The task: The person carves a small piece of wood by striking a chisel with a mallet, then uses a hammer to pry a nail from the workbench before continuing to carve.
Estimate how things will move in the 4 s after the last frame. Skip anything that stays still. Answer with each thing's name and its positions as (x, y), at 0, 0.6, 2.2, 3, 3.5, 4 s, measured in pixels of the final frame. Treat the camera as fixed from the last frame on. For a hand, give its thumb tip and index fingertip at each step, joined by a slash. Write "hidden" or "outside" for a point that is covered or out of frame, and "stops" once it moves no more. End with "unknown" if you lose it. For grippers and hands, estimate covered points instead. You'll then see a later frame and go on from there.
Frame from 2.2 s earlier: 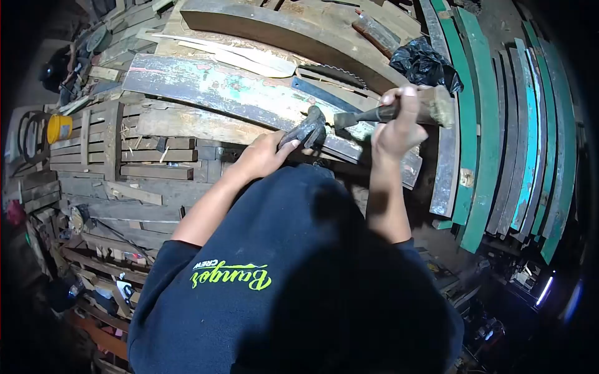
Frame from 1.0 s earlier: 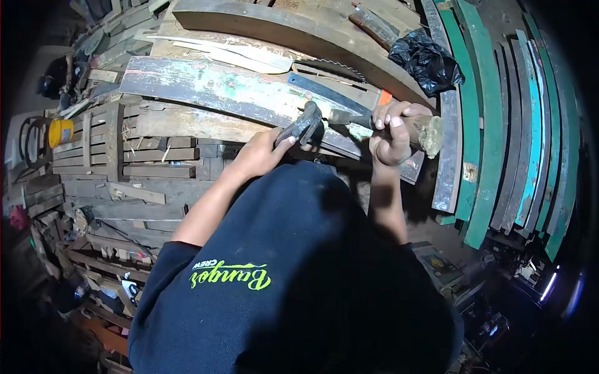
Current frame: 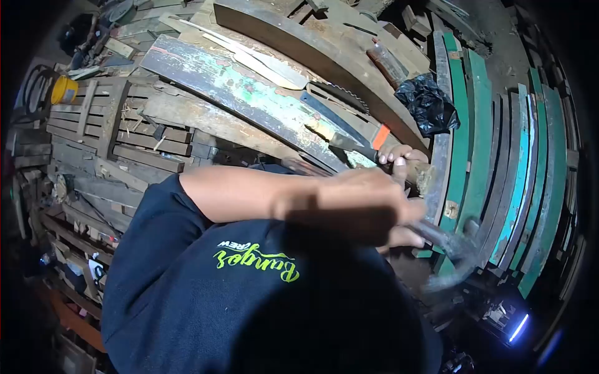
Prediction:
steel claw hammer: (438, 239) (422, 204) (361, 160) (301, 137) stops
wooden-handled chisel: (382, 159) (383, 160) (391, 170) (383, 158) (383, 160) (380, 162)
left hand: (402, 239)/(395, 212) (390, 213)/(387, 192) (342, 168)/(335, 156) (296, 148)/(288, 148) stops
right hand: (410, 159)/(419, 149) (406, 155)/(417, 152) (400, 167)/(411, 162) (397, 161)/(407, 155) (416, 168)/(417, 167) (414, 168)/(411, 168)

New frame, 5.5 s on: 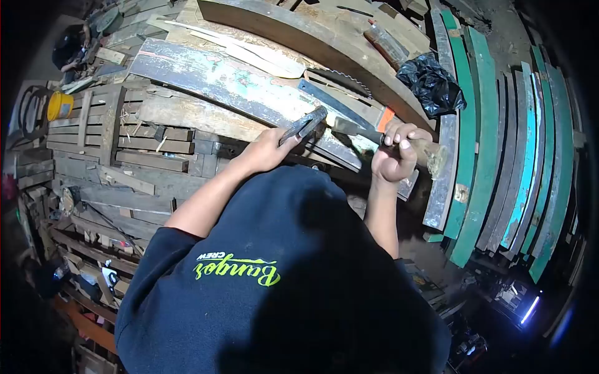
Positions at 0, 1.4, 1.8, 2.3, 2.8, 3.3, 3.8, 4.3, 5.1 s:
steel claw hammer: (301, 126) (301, 125) (301, 122) (421, 183) (419, 192) (405, 187) (413, 203) (321, 126) (306, 133)
left hand: (295, 139)/(288, 137) (295, 139)/(285, 140) (296, 137)/(288, 140) (383, 195)/(376, 171) (379, 211)/(376, 186) (368, 199)/(366, 176) (376, 213)/(374, 183) (306, 143)/(300, 140) (295, 145)/(288, 143)
right hand: (404, 142)/(412, 133) (395, 128)/(411, 125) (393, 123)/(408, 119) (398, 130)/(408, 126) (390, 128)/(405, 128) (381, 129)/(397, 127) (385, 124)/(399, 121) (394, 128)/(404, 124) (403, 141)/(409, 131)

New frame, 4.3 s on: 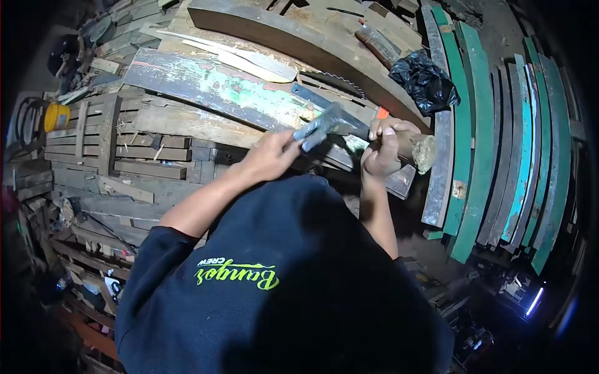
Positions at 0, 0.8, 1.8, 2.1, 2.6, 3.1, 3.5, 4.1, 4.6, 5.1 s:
steel claw hammer: (314, 129) (300, 137) (300, 137) (300, 137) (301, 137) (301, 136) (301, 136) (301, 137) (265, 108) (251, 103)
wooden-handled chisel: (382, 138) (385, 137) (405, 134) (389, 131) (391, 126) (380, 126) (377, 124) (378, 127) (407, 171) (418, 191)
left hand: (301, 147)/(295, 144) (290, 149)/(283, 147) (291, 150)/(284, 148) (291, 148)/(285, 146) (290, 151)/(284, 148) (291, 149)/(286, 146) (291, 148)/(284, 146) (291, 150)/(287, 147) (257, 121)/(246, 124) (249, 105)/(242, 93)
right hand: (387, 128)/(397, 123) (397, 140)/(402, 130) (429, 132)/(436, 121) (397, 118)/(411, 111) (399, 114)/(414, 108) (373, 108)/(390, 101) (369, 112)/(380, 106) (366, 115)/(383, 106) (425, 176)/(438, 167) (436, 198)/(452, 190)

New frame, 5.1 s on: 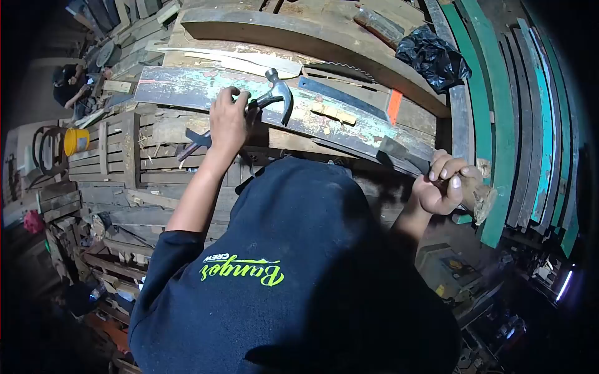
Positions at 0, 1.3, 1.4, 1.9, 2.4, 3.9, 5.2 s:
steel claw hammer: (258, 103) (243, 112) stops
wooden-handled chisel: (434, 172) (438, 198) (438, 200) (403, 151) (384, 121) (388, 130) (381, 123)
left hand: (255, 105)/(247, 95) (307, 121)/(319, 104) (310, 120)/(319, 103) (310, 127)/(317, 115) (312, 126)/(316, 115) (317, 124)/(317, 115) (317, 124)/(318, 114)
right hand: (454, 179)/(470, 169) (459, 210)/(472, 198) (458, 212)/(472, 200) (413, 142)/(425, 128) (378, 108)/(388, 96) (383, 120)/(395, 109) (369, 112)/(382, 101)

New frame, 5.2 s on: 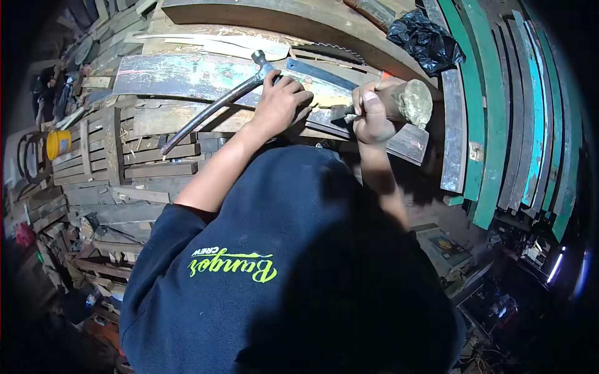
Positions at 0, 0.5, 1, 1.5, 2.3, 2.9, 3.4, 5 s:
wooden-handled chisel: (380, 106) (385, 113) (381, 110) (387, 116) (384, 110) (386, 110) (385, 113) (392, 122)
left hand: (308, 107)/(308, 97) (308, 106)/(308, 96) (309, 106)/(308, 95) (309, 107)/(308, 96) (308, 105)/(308, 95) (310, 106)/(309, 95) (309, 105)/(308, 95) (302, 103)/(305, 82)
right hand: (367, 94)/(381, 83) (372, 98)/(385, 85) (367, 95)/(381, 85) (375, 102)/(390, 91) (366, 98)/(378, 87) (362, 100)/(372, 90) (370, 98)/(381, 88) (382, 108)/(398, 95)

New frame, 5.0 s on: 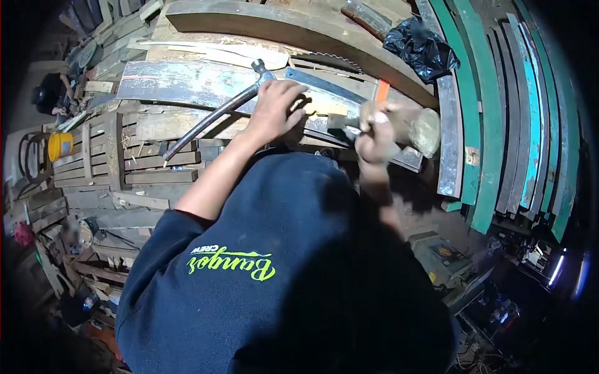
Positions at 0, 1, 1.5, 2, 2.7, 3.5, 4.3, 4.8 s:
wooden-handled chisel: (386, 126) (237, 100) (360, 134) (381, 115) (389, 119) (390, 131) (392, 127) (400, 132)
left hand: (301, 111)/(303, 90) (280, 99)/(247, 67) (376, 140)/(353, 103) (393, 124)/(385, 95) (398, 137)/(396, 108) (399, 149)/(399, 119) (402, 145)/(402, 119) (407, 150)/(410, 125)
right hand: (376, 113)/(391, 100) (342, 122)/(345, 109) (350, 126)/(354, 113) stops

